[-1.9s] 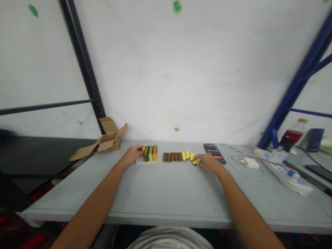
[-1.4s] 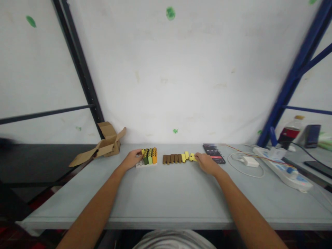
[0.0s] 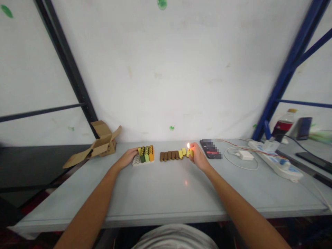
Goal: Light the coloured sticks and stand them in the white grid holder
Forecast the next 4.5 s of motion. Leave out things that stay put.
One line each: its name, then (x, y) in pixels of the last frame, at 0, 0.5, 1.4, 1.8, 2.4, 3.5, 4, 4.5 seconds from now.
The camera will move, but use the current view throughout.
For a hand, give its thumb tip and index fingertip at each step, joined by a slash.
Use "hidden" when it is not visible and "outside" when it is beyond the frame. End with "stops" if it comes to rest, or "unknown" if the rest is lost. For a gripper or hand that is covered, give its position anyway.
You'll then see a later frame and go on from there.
yellow lighter: (191, 153) (189, 153) (123, 135) (133, 148) (138, 150) stops
yellow lighter: (188, 154) (187, 154) (186, 155) (187, 155) (188, 154) (194, 146) (191, 151) (192, 151)
left hand: (140, 152)/(143, 152) (132, 140)/(136, 139) (128, 136)/(128, 134) (139, 150)/(137, 151) (142, 153)/(137, 152) (140, 157)/(138, 155) (136, 153)/(137, 151) (135, 151)/(136, 150)
right hand: (190, 148)/(190, 150) (189, 144)/(189, 149) (184, 157)/(182, 149) (191, 158)/(181, 157) (195, 157)/(185, 153) (192, 143)/(192, 150) (190, 146)/(192, 155) (193, 145)/(192, 149)

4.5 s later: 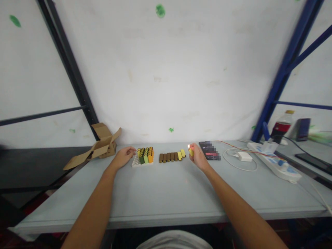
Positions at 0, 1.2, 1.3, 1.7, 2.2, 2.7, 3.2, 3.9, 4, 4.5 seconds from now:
yellow lighter: (191, 152) (178, 155) (176, 159) (127, 147) (137, 153) stops
yellow lighter: (183, 153) hidden hidden (183, 155) (186, 157) (186, 147) (189, 151) (188, 154) (187, 154) (173, 161)
left hand: (135, 153)/(136, 152) (178, 166)/(181, 161) (175, 163)/(177, 161) (129, 144)/(127, 145) (140, 157)/(136, 156) (140, 157)/(137, 159) (133, 155)/(135, 155) (132, 152)/(132, 152) (131, 149)/(132, 149) (172, 162)/(172, 157)
right hand: (192, 147)/(191, 150) (174, 168)/(176, 156) (173, 171)/(173, 156) (189, 159)/(180, 152) (189, 157)/(183, 156) (187, 145)/(185, 151) (188, 145)/(191, 154) (187, 147)/(188, 158) (186, 147)/(188, 158) (171, 167)/(166, 161)

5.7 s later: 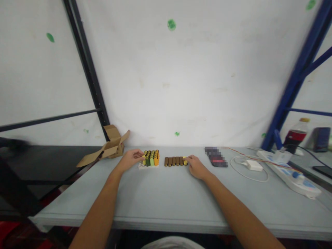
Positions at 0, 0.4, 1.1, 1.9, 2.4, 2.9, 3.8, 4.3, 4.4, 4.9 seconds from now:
yellow lighter: (185, 162) (190, 164) (191, 157) (190, 161) (181, 161) (140, 149) (143, 162) stops
brown lighter: (182, 160) (182, 160) (182, 160) (182, 160) (182, 160) (182, 160) (186, 164) (194, 156) (196, 154) (191, 161)
left hand: (147, 159)/(144, 157) (143, 157)/(142, 155) (142, 152)/(141, 156) (144, 152)/(141, 156) (162, 156)/(163, 155) (143, 151)/(141, 150) (146, 165)/(141, 165) (141, 152)/(140, 160) stops
right hand: (192, 166)/(183, 159) (191, 166)/(188, 163) (189, 155)/(193, 162) (190, 158)/(191, 165) (180, 170)/(183, 159) (184, 166)/(179, 157) (188, 166)/(183, 166) unknown

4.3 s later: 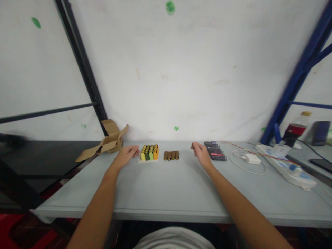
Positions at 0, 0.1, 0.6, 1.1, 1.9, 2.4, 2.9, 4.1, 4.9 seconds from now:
brown lighter: (193, 150) (195, 148) (189, 155) (187, 156) (178, 157) (132, 141) (140, 147) stops
brown lighter: (177, 155) (177, 155) (177, 155) (177, 155) (177, 155) (177, 155) (177, 156) (187, 150) (185, 160)
left hand: (140, 147)/(139, 154) (140, 146)/(140, 153) (140, 146)/(140, 154) (142, 146)/(142, 153) (176, 162)/(175, 159) (135, 141)/(133, 142) (144, 150)/(142, 150) (144, 152)/(143, 152) (142, 150)/(144, 149)

